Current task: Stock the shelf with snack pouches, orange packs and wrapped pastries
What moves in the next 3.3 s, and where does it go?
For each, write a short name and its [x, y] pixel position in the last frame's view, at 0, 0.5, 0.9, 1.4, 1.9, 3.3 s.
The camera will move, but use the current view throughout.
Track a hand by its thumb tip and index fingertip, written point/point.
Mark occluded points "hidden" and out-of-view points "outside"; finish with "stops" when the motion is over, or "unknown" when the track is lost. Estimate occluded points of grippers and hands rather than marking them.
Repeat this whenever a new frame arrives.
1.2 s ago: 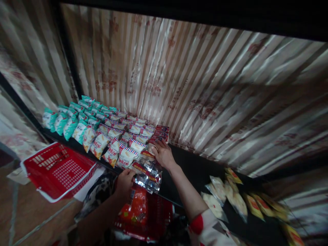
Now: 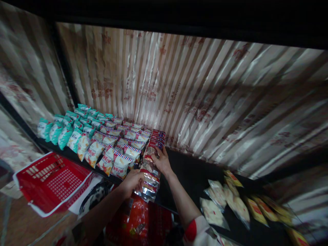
left hand: [146, 178]/[145, 180] [144, 177]/[143, 181] [142, 177]/[140, 181] [152, 159]/[152, 153] [159, 153]/[156, 149] [158, 159]/[157, 150]

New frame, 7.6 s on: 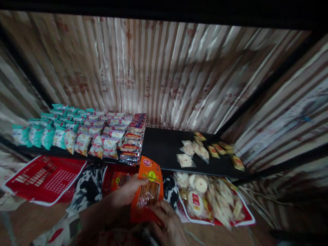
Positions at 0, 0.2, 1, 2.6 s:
orange snack stick pack: [148, 190] [154, 176] [162, 142] [155, 131]
left hand: [150, 181]/[151, 179] [154, 169]/[153, 166] [159, 146]/[154, 138] [161, 152]/[162, 148]
right hand: [154, 221]/[147, 207] [165, 194]/[171, 180] [166, 144]/[169, 141] [163, 141]/[163, 140]

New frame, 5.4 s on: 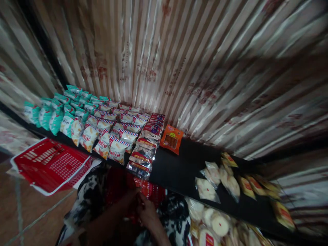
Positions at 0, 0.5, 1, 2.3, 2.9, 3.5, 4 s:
orange snack stick pack: [141, 193] [150, 217] [171, 215] [172, 145] stops
right hand: [137, 207]/[133, 194] outside/[141, 235] [190, 222]/[191, 212] [179, 145]/[181, 143] [179, 143]/[181, 140] [180, 143]/[179, 139] [182, 146]/[181, 143]

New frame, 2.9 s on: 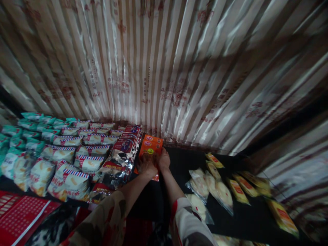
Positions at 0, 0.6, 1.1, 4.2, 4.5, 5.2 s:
right hand: [159, 154]/[161, 149] [160, 153]/[159, 149] [161, 157]/[160, 153] outside outside outside/[170, 216]

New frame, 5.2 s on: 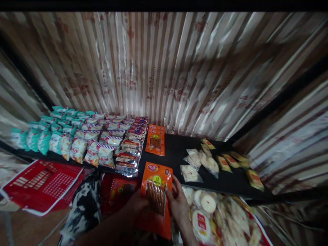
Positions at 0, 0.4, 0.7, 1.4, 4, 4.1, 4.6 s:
orange snack stick pack: [155, 199] [159, 165] [158, 151] [156, 147] stops
left hand: [155, 206]/[159, 192] [155, 171]/[148, 158] [155, 155]/[153, 149] [155, 149]/[153, 145] unknown
right hand: [168, 186]/[173, 175] [168, 157]/[171, 152] [166, 146]/[166, 141] [163, 142]/[162, 141] unknown

